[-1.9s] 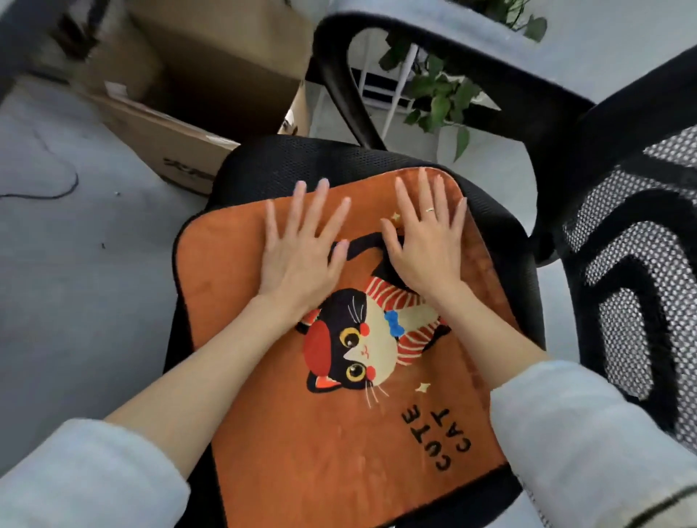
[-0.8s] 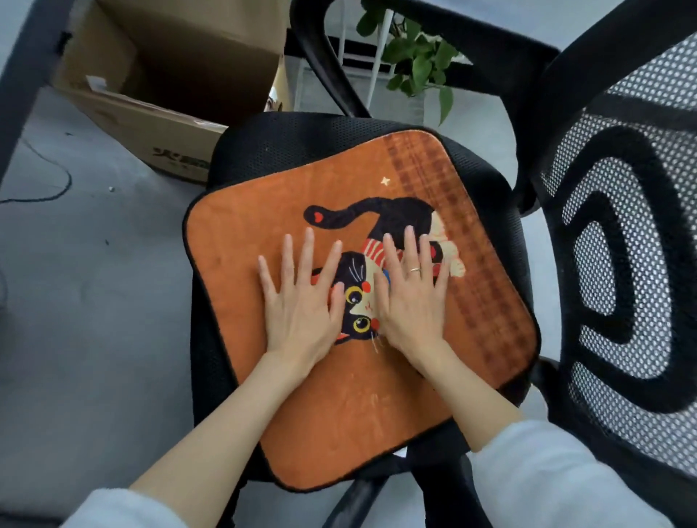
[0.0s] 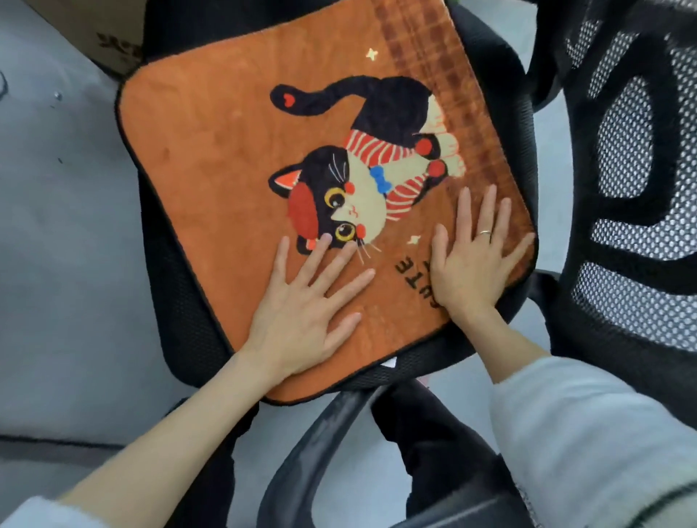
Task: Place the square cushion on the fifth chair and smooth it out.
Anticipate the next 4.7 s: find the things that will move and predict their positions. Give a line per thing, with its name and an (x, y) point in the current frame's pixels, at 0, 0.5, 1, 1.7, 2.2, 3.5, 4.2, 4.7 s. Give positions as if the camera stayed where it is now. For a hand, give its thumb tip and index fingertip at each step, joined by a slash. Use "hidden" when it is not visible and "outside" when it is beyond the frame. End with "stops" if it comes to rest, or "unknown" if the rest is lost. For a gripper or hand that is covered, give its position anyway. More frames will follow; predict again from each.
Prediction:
orange square cat cushion: (329, 180) (325, 181) (335, 177) (335, 175) (332, 165) (347, 166) (340, 155) (346, 155)
left hand: (359, 309)/(369, 266) (397, 323)/(413, 289) (304, 278)/(317, 236) (220, 101)/(209, 54) (139, 88)/(150, 88) (194, 53)/(190, 25) (211, 282)/(198, 273) (231, 262)/(174, 221)
right hand: (442, 228)/(467, 192) (449, 240)/(467, 203) (420, 236)/(433, 210) (442, 245)/(489, 226) (504, 229)/(525, 209) (467, 273)/(502, 284) (483, 139)/(519, 103) (434, 219)/(483, 181)

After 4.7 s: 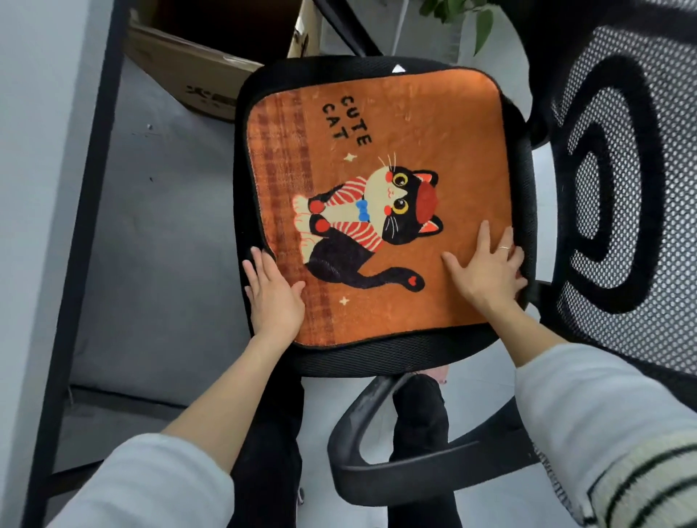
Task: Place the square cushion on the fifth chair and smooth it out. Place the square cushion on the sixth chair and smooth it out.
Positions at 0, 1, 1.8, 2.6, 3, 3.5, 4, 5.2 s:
left hand: (297, 280)/(259, 250) (255, 222)/(245, 208) (285, 258)/(268, 220) outside outside outside outside outside
right hand: (447, 251)/(489, 221) (501, 278)/(515, 273) (449, 281)/(472, 244) outside/(231, 489) outside outside outside outside

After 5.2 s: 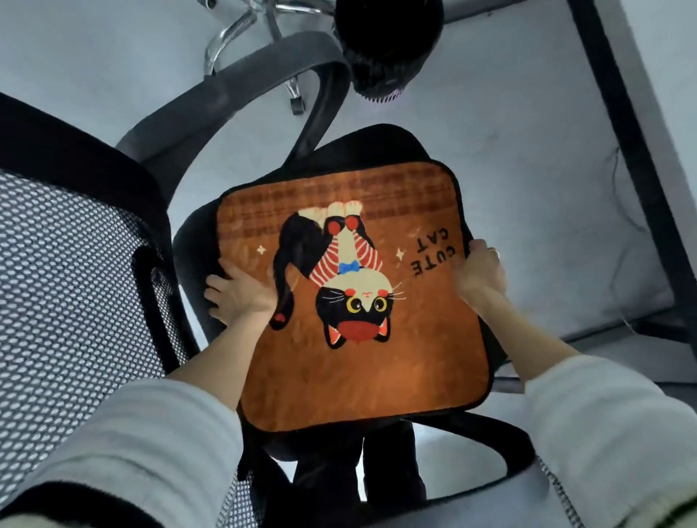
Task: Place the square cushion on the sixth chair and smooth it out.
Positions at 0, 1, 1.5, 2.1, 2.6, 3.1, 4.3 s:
orange square cat cushion: (354, 292) (351, 259) (344, 250) (326, 273) (330, 269) (329, 267) (352, 268)
left hand: (273, 276)/(219, 262) (318, 214)/(330, 159) (346, 321)/(318, 270) (355, 354)/(328, 295) (375, 366)/(346, 303) (378, 365)/(350, 302) (119, 401)/(200, 269)
right hand: (460, 255)/(471, 249) (449, 341)/(449, 355) (474, 245)/(497, 221) (472, 306)/(473, 293) (489, 287)/(483, 276) (491, 289)/(488, 278) (411, 412)/(418, 378)

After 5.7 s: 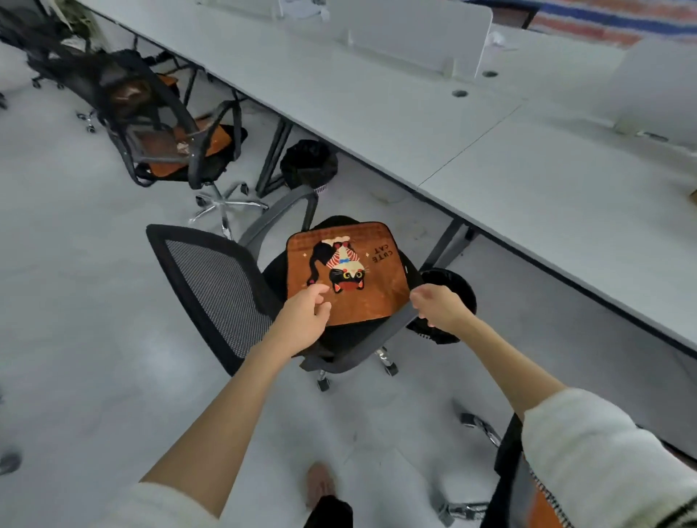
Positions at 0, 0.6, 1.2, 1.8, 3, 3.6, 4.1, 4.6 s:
orange square cat cushion: (346, 272) (346, 272) (344, 273) (342, 260) (339, 283) stops
left hand: (329, 300)/(328, 283) (316, 251)/(315, 245) (299, 281)/(284, 274) (302, 224)/(304, 223) (306, 279)/(303, 262) (315, 299)/(312, 276) (314, 301)/(312, 276) (326, 332)/(330, 323)
right hand: (416, 293)/(416, 301) (384, 252)/(389, 255) (394, 262)/(404, 262) (384, 271)/(387, 273) (371, 311)/(371, 309) (370, 313)/(369, 311) (371, 311)/(382, 318) (363, 325)/(363, 318)

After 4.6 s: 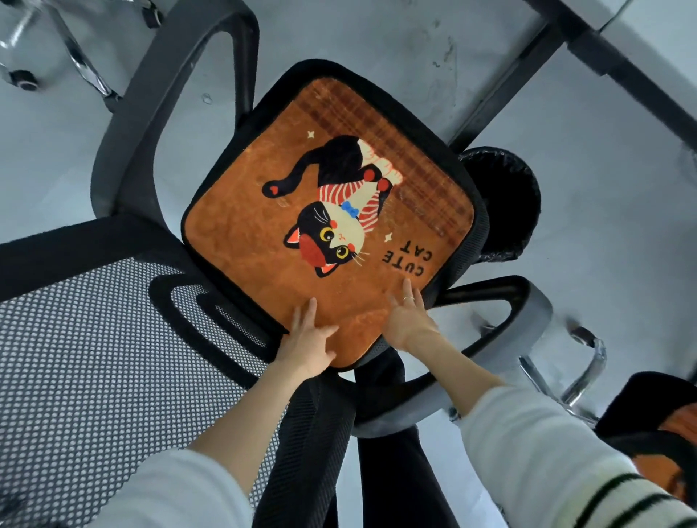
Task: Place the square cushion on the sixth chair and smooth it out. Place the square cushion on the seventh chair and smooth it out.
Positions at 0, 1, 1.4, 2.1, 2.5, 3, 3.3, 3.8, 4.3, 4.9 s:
orange square cat cushion: (332, 220) (367, 209) (367, 209) hidden hidden hidden hidden hidden hidden hidden
right hand: (397, 325)/(389, 296) outside outside unknown

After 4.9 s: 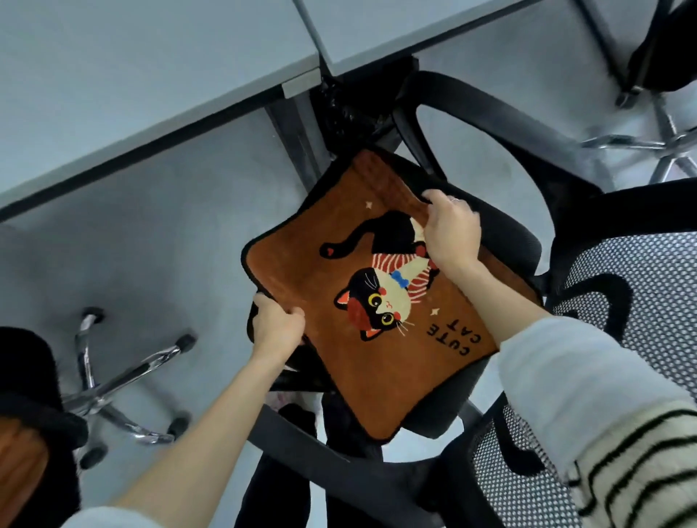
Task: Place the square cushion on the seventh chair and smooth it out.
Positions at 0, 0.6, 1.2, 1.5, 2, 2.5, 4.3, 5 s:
orange square cat cushion: (381, 292) (373, 266) (359, 269) (346, 268) (352, 265) (370, 253) (404, 272) (397, 277)
left hand: (290, 308)/(277, 300) (282, 247)/(260, 221) (285, 303)/(277, 292) (270, 316)/(268, 300) (335, 317)/(332, 314) (295, 319)/(278, 310) (290, 243)/(270, 214) (283, 223)/(302, 203)
right hand: (435, 206)/(428, 186) (449, 305)/(484, 302) (432, 239)/(429, 215) (426, 225)/(413, 197) (391, 199)/(366, 186) (408, 254)/(410, 218) (465, 336)/(508, 340) (476, 242)/(499, 222)

